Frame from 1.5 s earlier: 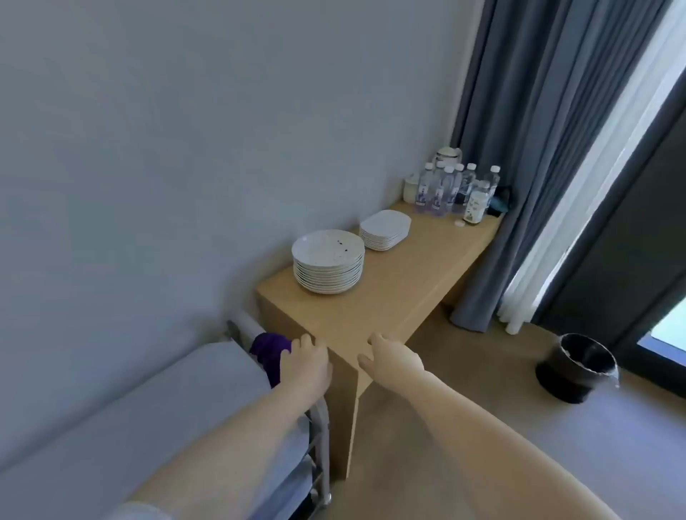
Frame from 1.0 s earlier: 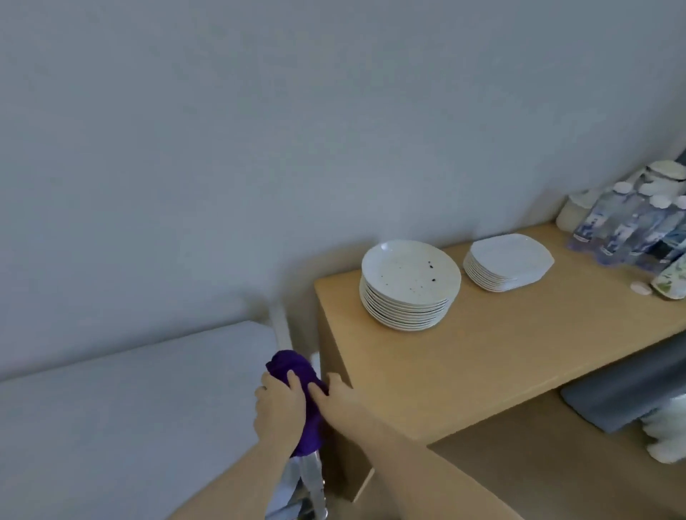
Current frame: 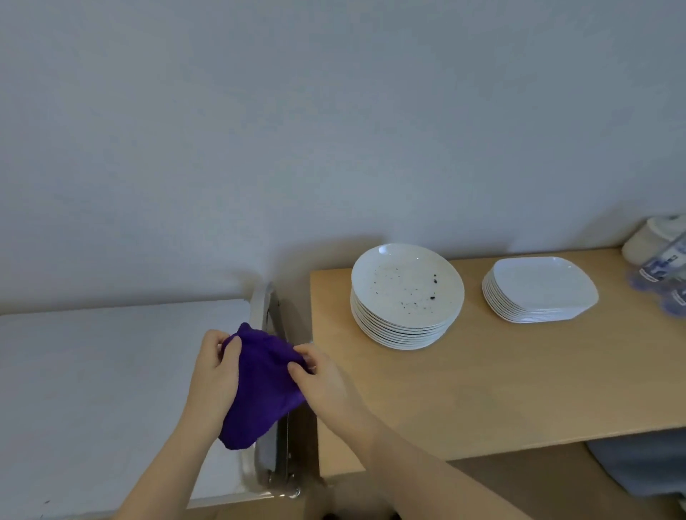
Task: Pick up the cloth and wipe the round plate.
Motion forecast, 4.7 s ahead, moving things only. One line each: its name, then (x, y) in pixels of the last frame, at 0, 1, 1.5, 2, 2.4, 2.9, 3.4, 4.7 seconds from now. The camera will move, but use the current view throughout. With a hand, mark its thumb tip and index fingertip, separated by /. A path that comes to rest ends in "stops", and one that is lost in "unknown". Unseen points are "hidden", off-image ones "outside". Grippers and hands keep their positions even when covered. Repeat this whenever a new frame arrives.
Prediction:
purple cloth: (258, 384) (552, 363) (532, 378) (531, 293) (571, 274) (553, 275) (534, 286) (547, 283)
left hand: (237, 337)/(242, 345) (537, 338)/(549, 339) (502, 374)/(495, 364) (489, 289)/(508, 297) (563, 255)/(562, 256) (548, 263)/(532, 270) (432, 324)/(444, 311) (354, 291)/(354, 277)
right hand: (289, 361)/(283, 351) (549, 336)/(545, 331) (535, 361)/(530, 342) (554, 264)/(537, 259) (571, 257)/(557, 265) (558, 263)/(558, 279) (562, 258)/(549, 274) (453, 271)/(456, 280)

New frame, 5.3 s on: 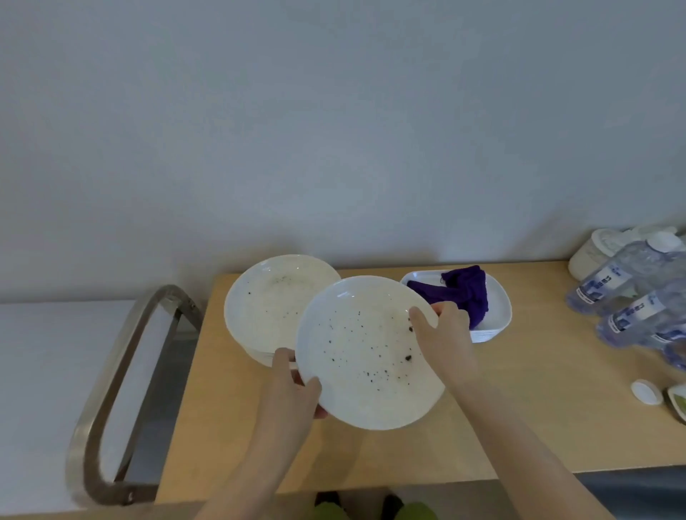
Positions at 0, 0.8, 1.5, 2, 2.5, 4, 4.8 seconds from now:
purple cloth: (459, 294) (459, 294) (459, 294) (459, 294) (437, 296) (413, 366) (378, 377)
round white plate with dark crumbs: (371, 352) (380, 417) (378, 416) (378, 416) (380, 416) (388, 410) (381, 402)
round white plate with faint specks: (279, 302) (279, 302) (286, 302) (282, 285) stops
stack of round white plates: (279, 324) (279, 324) (289, 324) (286, 305) stops
left hand: (311, 378)/(307, 356) (331, 432)/(324, 416) (279, 335)/(264, 330) (271, 319)/(260, 311) (330, 413)/(328, 415) (385, 375)/(382, 361) (326, 415)/(331, 399)
right hand: (414, 309)/(426, 313) (421, 386)/(435, 378) (329, 314)/(336, 310) (323, 300)/(326, 298) (413, 315)/(436, 286) (423, 338)/(423, 318) (360, 382)/(384, 353)

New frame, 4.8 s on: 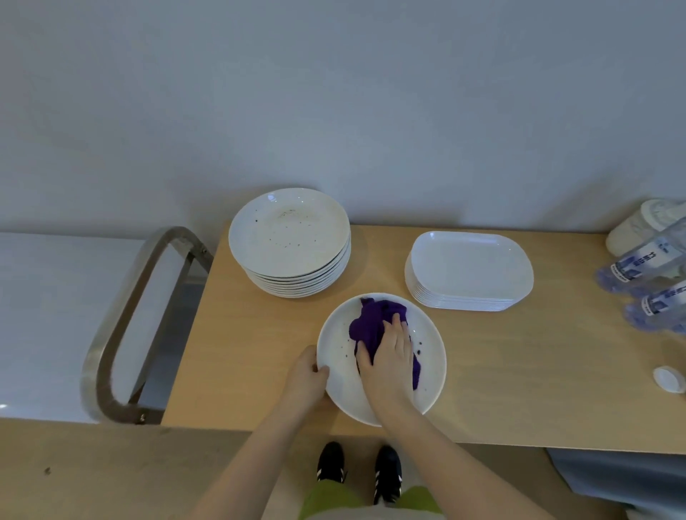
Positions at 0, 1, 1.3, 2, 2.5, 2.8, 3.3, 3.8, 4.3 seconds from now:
purple cloth: (381, 335) (374, 376) (378, 369) (355, 331) (384, 333) (394, 355) (341, 343) (390, 371) (412, 360)
left hand: (325, 366)/(332, 352) (333, 359)/(331, 327) (330, 362)/(329, 325) (329, 360)/(334, 326) (342, 360)/(334, 333) (345, 364)/(342, 350) (325, 346)/(332, 336) (334, 347)/(336, 333) (329, 344)/(332, 327)
right hand: (363, 339)/(390, 312) (398, 394)/(397, 381) (361, 380)/(371, 339) (355, 341)/(350, 301) (384, 348)/(369, 308) (395, 368)/(400, 339) (335, 349)/(334, 308) (394, 397)/(363, 386) (384, 381)/(406, 339)

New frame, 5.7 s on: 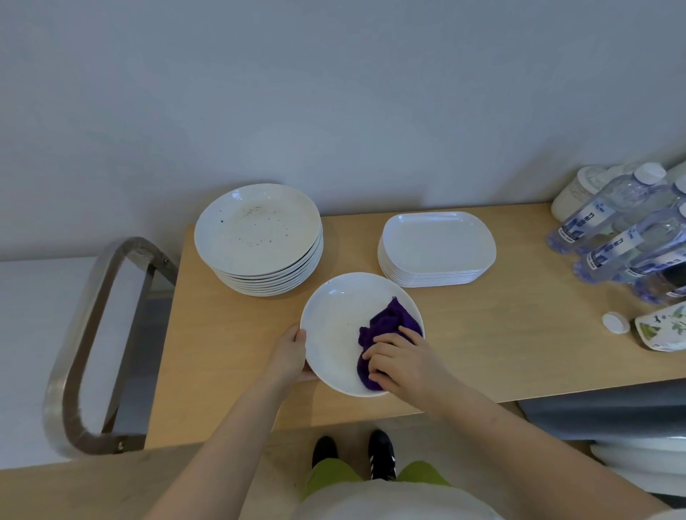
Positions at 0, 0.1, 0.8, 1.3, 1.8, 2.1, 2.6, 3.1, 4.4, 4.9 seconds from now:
purple cloth: (388, 339) (387, 336) (390, 310) (347, 309) (342, 311) (351, 312) (365, 324) (385, 327) (355, 314) (334, 324)
round white plate with dark crumbs: (362, 333) (362, 334) (362, 336) (361, 340) (361, 341) (358, 343) stops
left hand: (305, 326)/(318, 325) (305, 326)/(318, 324) (308, 338)/(310, 322) (310, 346)/(311, 325) (311, 345)/(310, 326) (310, 348)/(307, 328) (309, 353)/(302, 332) (306, 355)/(301, 332) (303, 355)/(306, 332) (307, 353)/(307, 338)
right hand: (371, 372)/(369, 368) (370, 373)/(362, 352) (371, 324)/(369, 290) (321, 322)/(324, 282) (330, 303)/(331, 280) (340, 304)/(340, 277) (381, 309)/(370, 283) (413, 300)/(414, 305) (366, 296)/(356, 275) (346, 322)/(326, 306)

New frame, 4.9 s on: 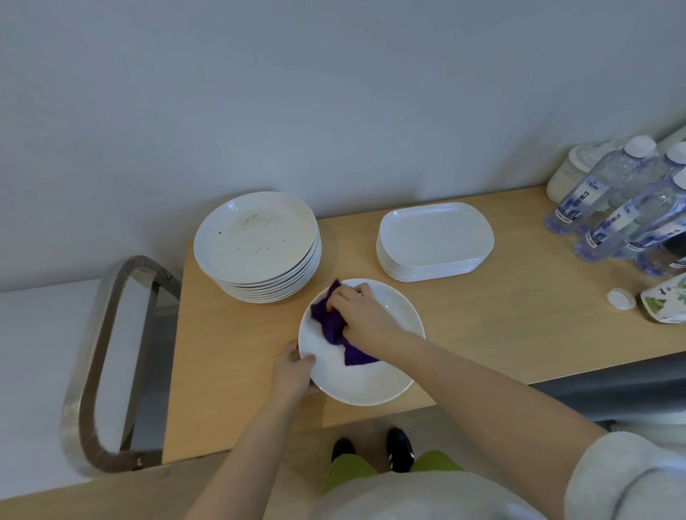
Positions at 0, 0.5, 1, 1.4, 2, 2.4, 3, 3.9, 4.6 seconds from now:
purple cloth: (339, 324) (330, 361) (366, 371) (382, 322) (456, 268) (403, 312) (408, 317) (405, 326) (408, 305)
round white plate with dark crumbs: (361, 342) (364, 343) (366, 347) (367, 344) (371, 342) (376, 340) (377, 340) (378, 346) (374, 346)
left hand: (314, 355)/(313, 339) (309, 343)/(321, 348) (311, 358)/(318, 345) (308, 354)/(305, 347) (322, 377)/(323, 360) (324, 377)/(325, 359) (329, 371)/(324, 353) (322, 367)/(327, 357) (321, 367)/(319, 346)
right hand: (350, 321)/(329, 307) (327, 367)/(316, 351) (377, 400)/(367, 394) (406, 341)/(391, 326) (472, 268)/(475, 246) (417, 315)/(408, 296) (403, 326)/(403, 294) (380, 362)/(385, 334) (417, 319)/(421, 297)

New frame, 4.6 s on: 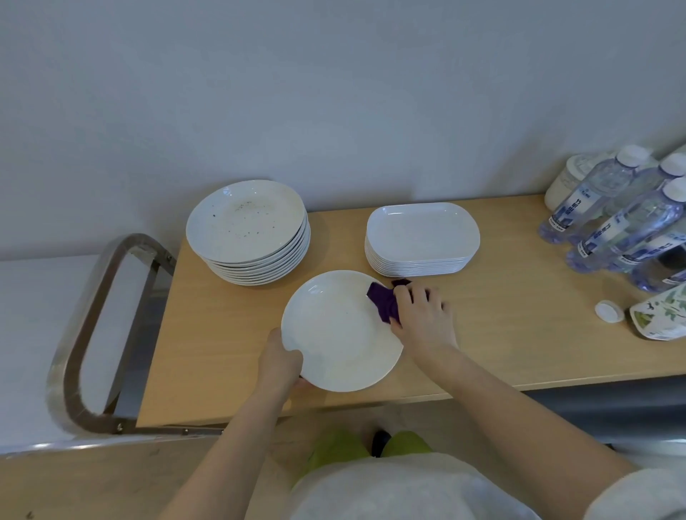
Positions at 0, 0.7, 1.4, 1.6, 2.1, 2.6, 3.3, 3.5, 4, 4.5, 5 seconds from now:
purple cloth: (390, 300) (470, 307) (452, 308) (478, 321) (478, 321) (478, 321) (478, 321) (478, 321) (478, 321) (478, 321) (461, 314)
round white plate with faint specks: (245, 221) (245, 221) (245, 221) (245, 221) (245, 221) (249, 224) (278, 238) (319, 278) (344, 319) (336, 322) (337, 324)
left hand: (296, 350)/(296, 330) (300, 351)/(293, 329) (294, 346)/(277, 335) (256, 334)/(253, 318) (185, 229)/(166, 241) (191, 242)/(195, 224) (220, 252)/(205, 223) (265, 289)/(250, 262) (294, 342)/(283, 313) (288, 338)/(283, 312) (286, 344)/(283, 316)
right hand: (394, 312)/(400, 292) (471, 306)/(483, 287) (449, 317)/(471, 300) (419, 299)/(415, 288) (282, 221)/(304, 226) (299, 231)/(308, 219) (341, 256)/(335, 237) (382, 294)/(381, 272) (402, 327)/(403, 306) (388, 329)/(396, 314) (452, 327)/(472, 301)

